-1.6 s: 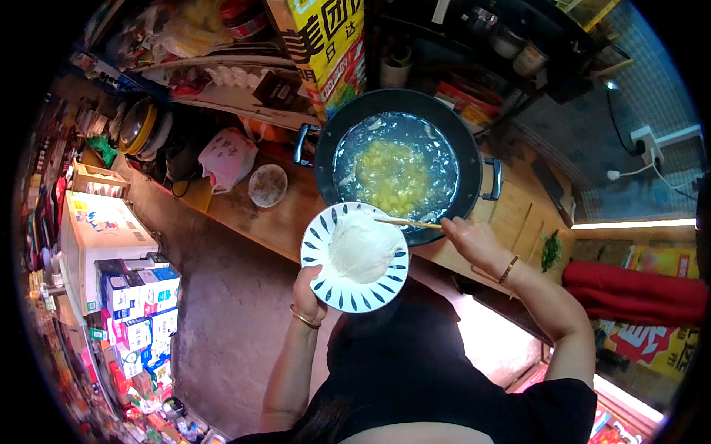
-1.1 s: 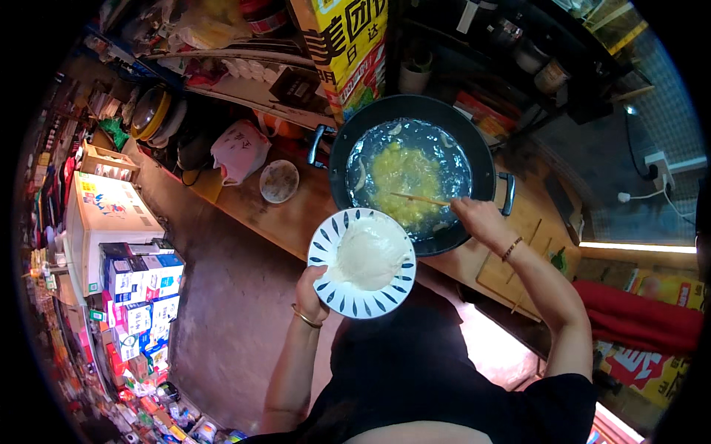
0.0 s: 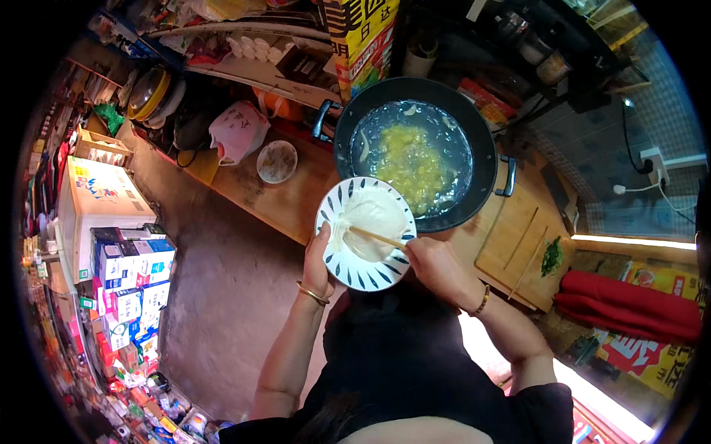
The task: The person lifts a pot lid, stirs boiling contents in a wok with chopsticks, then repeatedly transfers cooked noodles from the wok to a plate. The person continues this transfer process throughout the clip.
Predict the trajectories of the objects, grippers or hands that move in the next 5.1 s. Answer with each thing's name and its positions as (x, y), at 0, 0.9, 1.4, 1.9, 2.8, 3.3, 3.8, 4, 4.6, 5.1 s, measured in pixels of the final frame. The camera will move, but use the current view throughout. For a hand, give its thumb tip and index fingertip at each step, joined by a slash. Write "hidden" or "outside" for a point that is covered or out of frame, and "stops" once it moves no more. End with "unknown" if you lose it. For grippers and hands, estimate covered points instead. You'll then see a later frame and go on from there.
wooden chopstick: (380, 239) (394, 241) (430, 260) (426, 223) (435, 173) (406, 217) (409, 215) (411, 214) (424, 208) (435, 173)
lump of white dough: (371, 224) (378, 221) (379, 225) (385, 211) (381, 217) (373, 215) (374, 215) stops
left hand: (324, 223)/(343, 214) (332, 227)/(349, 217) (332, 230)/(348, 219) (337, 235)/(347, 221) (327, 247)/(341, 224) stops
right hand: (412, 255)/(418, 255) (431, 257)/(432, 254) (467, 269)/(472, 269) (443, 234)/(450, 235) (452, 190)/(453, 194) (433, 244)/(430, 245) (431, 244)/(430, 245) (434, 241)/(436, 242) (453, 225)/(453, 219) (460, 190)/(459, 190)

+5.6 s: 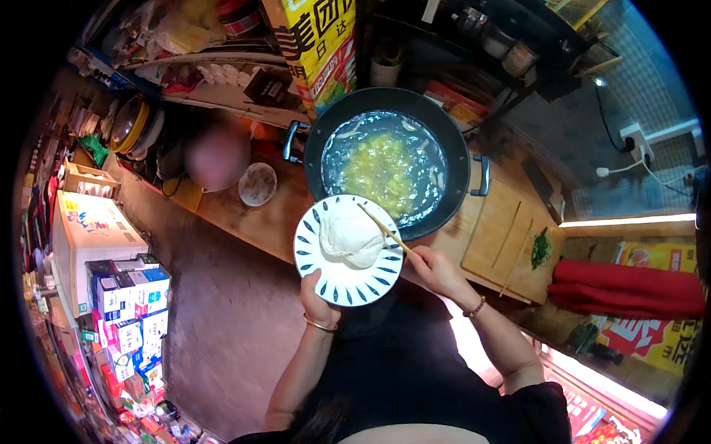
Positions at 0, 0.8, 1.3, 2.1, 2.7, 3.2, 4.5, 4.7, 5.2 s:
wooden chopstick: (386, 230) (400, 219) (404, 182) (389, 229) (399, 212) (411, 196) (397, 219) (397, 211) (407, 197)
right hand: (412, 254)/(410, 259) (432, 233)/(432, 227) (435, 199)/(434, 197) (415, 250)/(420, 255) (433, 222)/(432, 213) (438, 213)/(442, 217) (429, 233)/(430, 227) (432, 223)/(433, 216) (431, 203)/(433, 204)

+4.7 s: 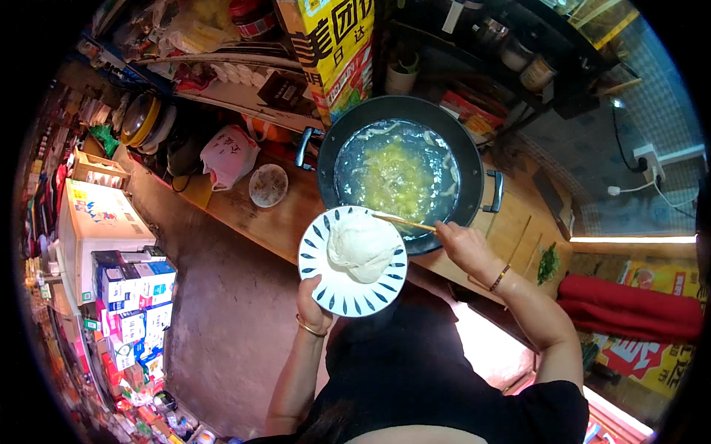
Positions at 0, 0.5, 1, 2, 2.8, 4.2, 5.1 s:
wooden chopstick: (407, 222) (417, 208) (383, 232) (397, 215) (387, 232) (416, 189) (386, 231)
right hand: (441, 237)/(443, 229) (441, 215)/(443, 216) (415, 249)/(422, 256) (430, 224)/(438, 220) (417, 251)/(421, 259) (442, 206)/(444, 206) (418, 247)/(425, 247)

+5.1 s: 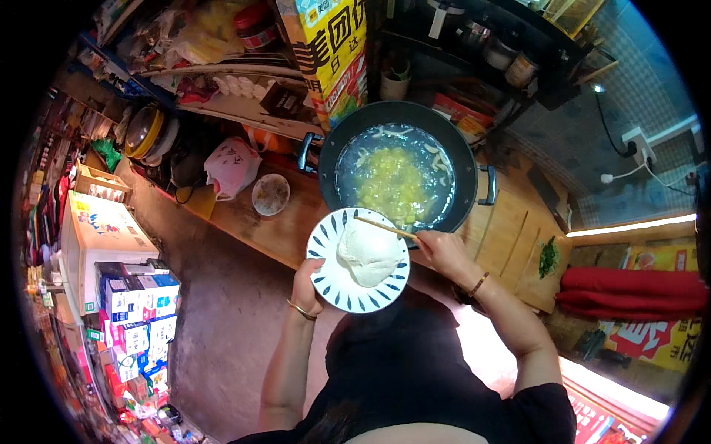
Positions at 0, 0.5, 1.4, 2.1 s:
wooden chopstick: (387, 228) (392, 221) (386, 219) (406, 207)
right hand: (418, 241)/(426, 242) (427, 229)/(430, 223) (420, 224)/(422, 219) (432, 224)/(437, 228)

